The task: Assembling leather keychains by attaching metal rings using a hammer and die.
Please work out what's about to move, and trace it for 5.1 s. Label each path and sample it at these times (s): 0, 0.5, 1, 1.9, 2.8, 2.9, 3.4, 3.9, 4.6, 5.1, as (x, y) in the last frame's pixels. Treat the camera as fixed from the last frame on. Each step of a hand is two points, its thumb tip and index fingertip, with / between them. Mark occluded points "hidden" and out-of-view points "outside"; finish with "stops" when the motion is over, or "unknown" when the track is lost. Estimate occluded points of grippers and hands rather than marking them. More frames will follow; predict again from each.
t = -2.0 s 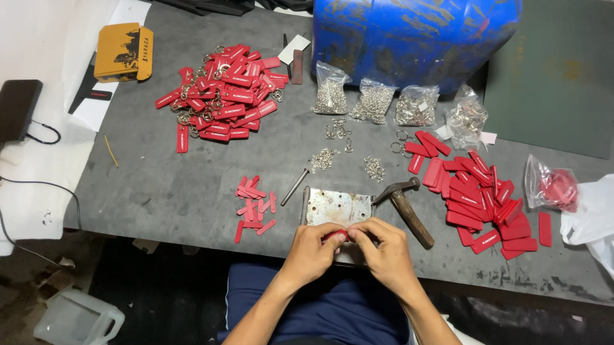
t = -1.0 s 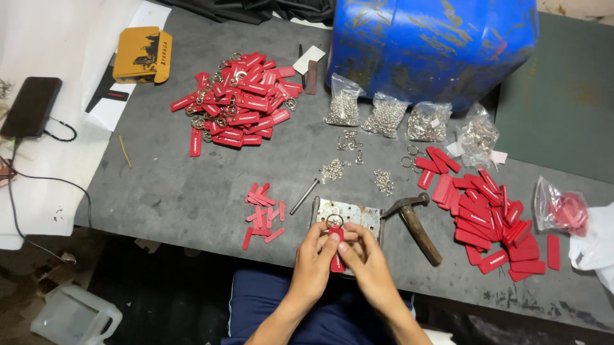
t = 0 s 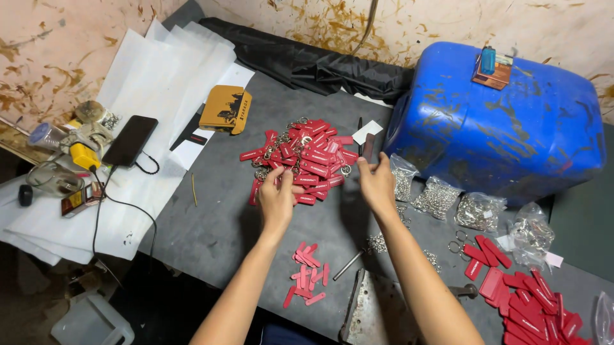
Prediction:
red leather tag: hidden hidden hidden (471, 334) (382, 320) (382, 321) (382, 320) (389, 320) stops
narrow red leather strip: hidden hidden hidden hidden hidden hidden hidden (363, 309) (400, 333) (404, 343)
left hand: (289, 173)/(285, 171) (325, 252)/(331, 244) (369, 281)/(366, 260) (396, 308)/(400, 299) (306, 283)/(308, 276) (309, 286)/(313, 278) (326, 285)/(324, 267) (362, 307)/(364, 308) (388, 335)/(390, 331) (392, 340)/(393, 341)

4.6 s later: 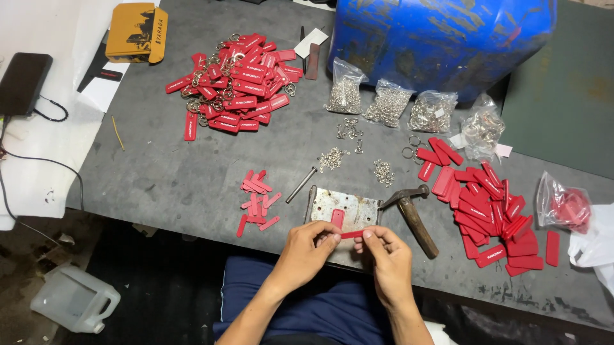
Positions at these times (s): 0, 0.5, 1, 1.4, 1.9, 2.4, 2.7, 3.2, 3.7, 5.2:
narrow red leather strip: (352, 234) (356, 242) (352, 235) (356, 236) (339, 225) (340, 218) (346, 231) (355, 242) (351, 241) (327, 198)
left hand: (339, 237)/(342, 234) (343, 241)/(345, 242) (341, 238)/(342, 239) (342, 235)/(345, 238) (333, 228)/(336, 231) (333, 223)/(335, 222) (339, 231)/(341, 233) (351, 240)/(353, 241) (347, 237)/(349, 239) (322, 201)/(325, 202)
right hand: (364, 233)/(361, 234) (353, 244)/(350, 246) (348, 239)/(355, 231) (358, 241)/(365, 218) (406, 248)/(373, 225) outside (366, 233)/(361, 229) (365, 240)/(359, 245) (357, 240)/(352, 244) (408, 296)/(404, 292)

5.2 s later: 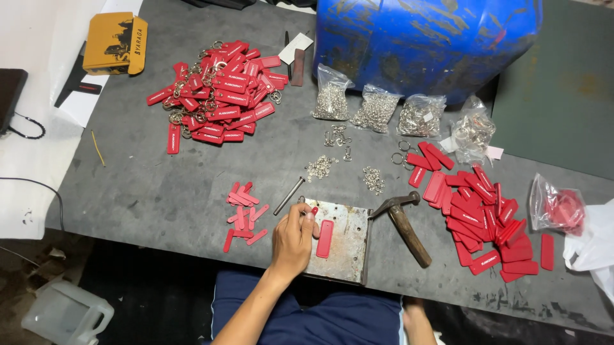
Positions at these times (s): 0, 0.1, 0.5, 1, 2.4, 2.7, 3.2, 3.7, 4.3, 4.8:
narrow red leather strip: (314, 211) (315, 210) (314, 206) (321, 219) (349, 231) (347, 231) (346, 231) (342, 230) (343, 228) (339, 221)
left hand: (309, 214)/(312, 214) (308, 213)/(312, 213) (309, 212)/(311, 212) (316, 223)/(319, 223) (330, 241)/(337, 242) (329, 238)/(335, 240) (330, 238)/(331, 238) (326, 237)/(329, 236) (327, 236)/(327, 229) (324, 229)/(325, 223)

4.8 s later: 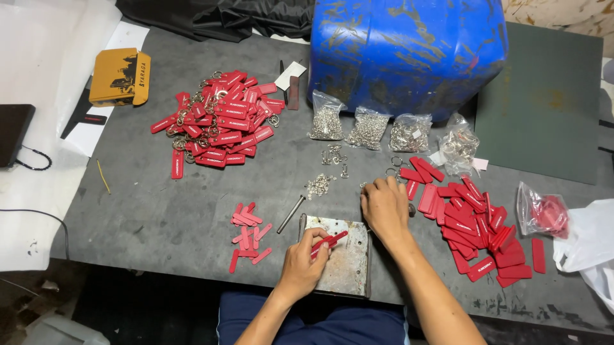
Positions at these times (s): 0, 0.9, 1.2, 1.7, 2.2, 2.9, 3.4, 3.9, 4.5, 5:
red leather tag: (323, 245) (323, 257) (325, 261) (325, 262) (334, 257) (335, 263) (339, 264) (329, 266) (322, 241) (327, 240)
narrow red leather strip: (340, 236) (338, 241) (342, 246) (342, 246) (346, 247) (349, 252) (347, 259) (346, 255) (339, 230) (344, 231)
left hand: (326, 245)/(327, 239) (326, 252)/(327, 249) (329, 258)/(329, 254) (330, 260)/(328, 254) (329, 262)/(332, 255) (334, 263)/(337, 253) (335, 263)/(344, 263) (332, 264)/(340, 266) (324, 239)/(330, 250) (330, 239)/(334, 244)
right hand: (363, 195)/(367, 195) (341, 260)/(338, 254) (337, 260)/(335, 256) (336, 260)/(337, 255) (337, 258)/(344, 242) (351, 254)/(348, 257) (353, 256)/(350, 250) (352, 254)/(347, 255) (384, 212)/(382, 208) (342, 169)/(352, 166)

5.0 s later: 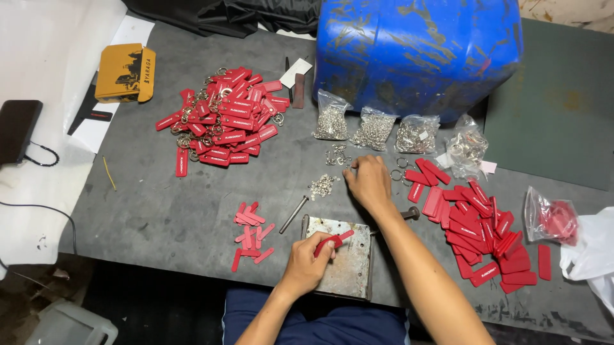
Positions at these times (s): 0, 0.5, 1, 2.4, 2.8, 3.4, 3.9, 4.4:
red leather tag: (328, 244) (328, 244) (324, 238) (313, 245) (319, 253) (321, 258) (328, 266) (333, 272)
narrow red leather strip: (345, 235) (345, 234) (340, 227) (328, 232) (337, 240) (340, 246) (333, 262) (339, 272)
metal key ring: (396, 174) hidden hidden (347, 192) (349, 229) (346, 243) hidden hidden
left hand: (331, 243)/(335, 247) (331, 242)/(334, 248) (326, 238)/(331, 249) (315, 243)/(320, 253) (323, 249)/(326, 260) (325, 255)/(329, 268) (326, 263)/(330, 280) (331, 271)/(332, 288)
right hand: (345, 171)/(355, 168) (371, 175)/(370, 175) (388, 189)/(392, 192) (348, 200)/(347, 199) (351, 229)/(349, 228) (349, 243)/(343, 242) (335, 263)/(336, 259) (343, 269)/(343, 266)

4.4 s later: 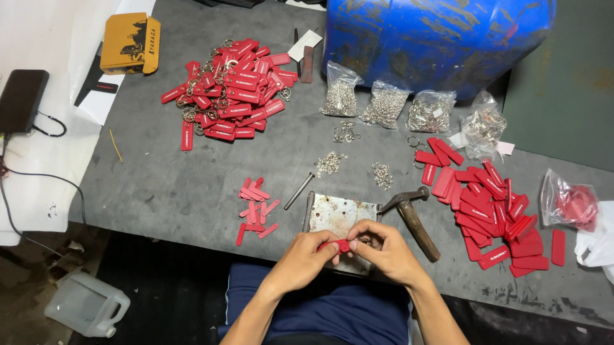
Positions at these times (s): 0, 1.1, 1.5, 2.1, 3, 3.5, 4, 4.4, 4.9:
metal key ring: hidden (364, 244) (367, 241) (362, 235) (354, 236) (360, 243) (364, 245) (368, 248) (363, 237)
left hand: (337, 245)/(337, 261) (342, 248)/(339, 263) (344, 248)/(342, 262) (339, 243)/(341, 256) (336, 241)/(338, 251) (339, 244)/(333, 255) (342, 248)/(346, 258) (342, 251)/(341, 265) (336, 238)/(332, 245)
right hand: (349, 244)/(350, 241) (355, 246)/(354, 241) (359, 252)/(357, 237) (359, 243)/(358, 229) (362, 236)/(360, 234) (360, 244)/(354, 243) (353, 252)/(350, 241) (353, 249)/(352, 245) (352, 238)/(349, 236)

